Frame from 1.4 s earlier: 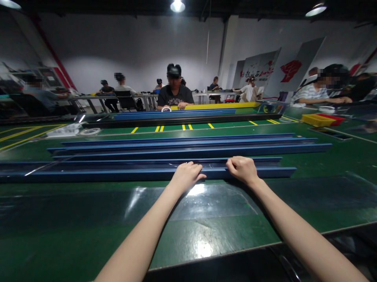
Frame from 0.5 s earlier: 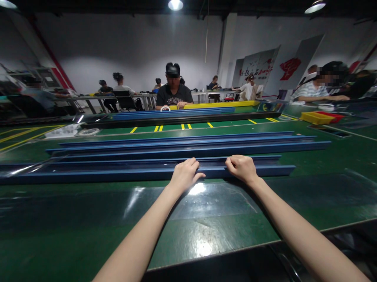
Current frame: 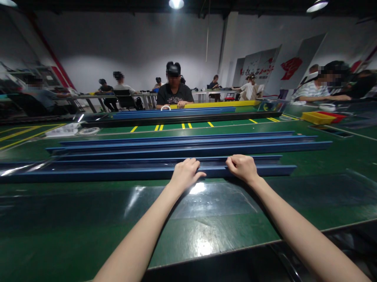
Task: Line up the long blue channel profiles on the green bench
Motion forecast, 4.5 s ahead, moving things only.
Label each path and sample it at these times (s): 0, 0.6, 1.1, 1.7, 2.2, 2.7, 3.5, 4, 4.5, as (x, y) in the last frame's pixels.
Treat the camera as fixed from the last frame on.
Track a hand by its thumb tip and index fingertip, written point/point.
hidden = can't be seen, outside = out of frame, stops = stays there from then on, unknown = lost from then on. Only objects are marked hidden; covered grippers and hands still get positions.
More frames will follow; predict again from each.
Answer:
long blue channel profile: (128, 170) (132, 169) (146, 170) (147, 169) (147, 169) (156, 169) stops
right hand: (228, 158)/(232, 168) (233, 156)/(237, 167) (250, 155)/(253, 165) (227, 159)/(231, 166) (226, 158)/(230, 167) (237, 157)/(241, 167) (236, 157)/(240, 167) stops

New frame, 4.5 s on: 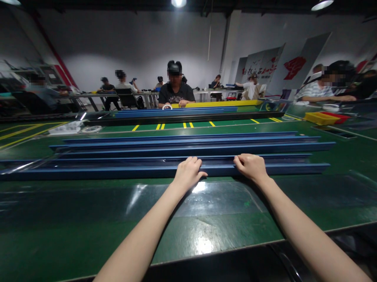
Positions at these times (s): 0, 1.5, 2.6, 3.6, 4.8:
long blue channel profile: (157, 168) (177, 168) (181, 167) stops
right hand: (235, 157)/(240, 165) (231, 167)/(238, 169) (228, 168)/(237, 169) stops

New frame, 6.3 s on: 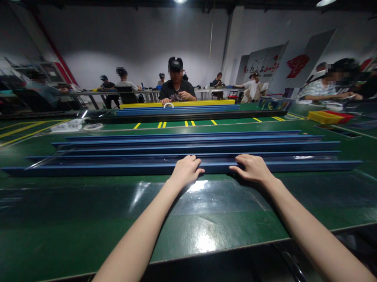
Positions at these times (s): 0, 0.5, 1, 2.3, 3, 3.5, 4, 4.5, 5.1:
long blue channel profile: (184, 165) (184, 165) (184, 165) (184, 165) (184, 165) (185, 165) (189, 164) (199, 165) (208, 165)
right hand: (231, 167)/(238, 167) (231, 167)/(238, 167) (231, 167)/(238, 167) (231, 167)/(239, 168) (231, 167)/(238, 167) (229, 167)/(235, 167) (214, 167)/(221, 167) (226, 164)/(231, 167) (229, 165)/(235, 167)

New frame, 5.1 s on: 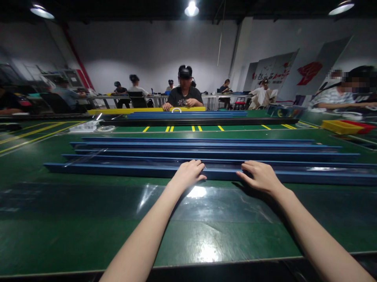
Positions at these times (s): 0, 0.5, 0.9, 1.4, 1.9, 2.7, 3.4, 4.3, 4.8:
right hand: (237, 173)/(242, 174) (228, 174)/(233, 176) stops

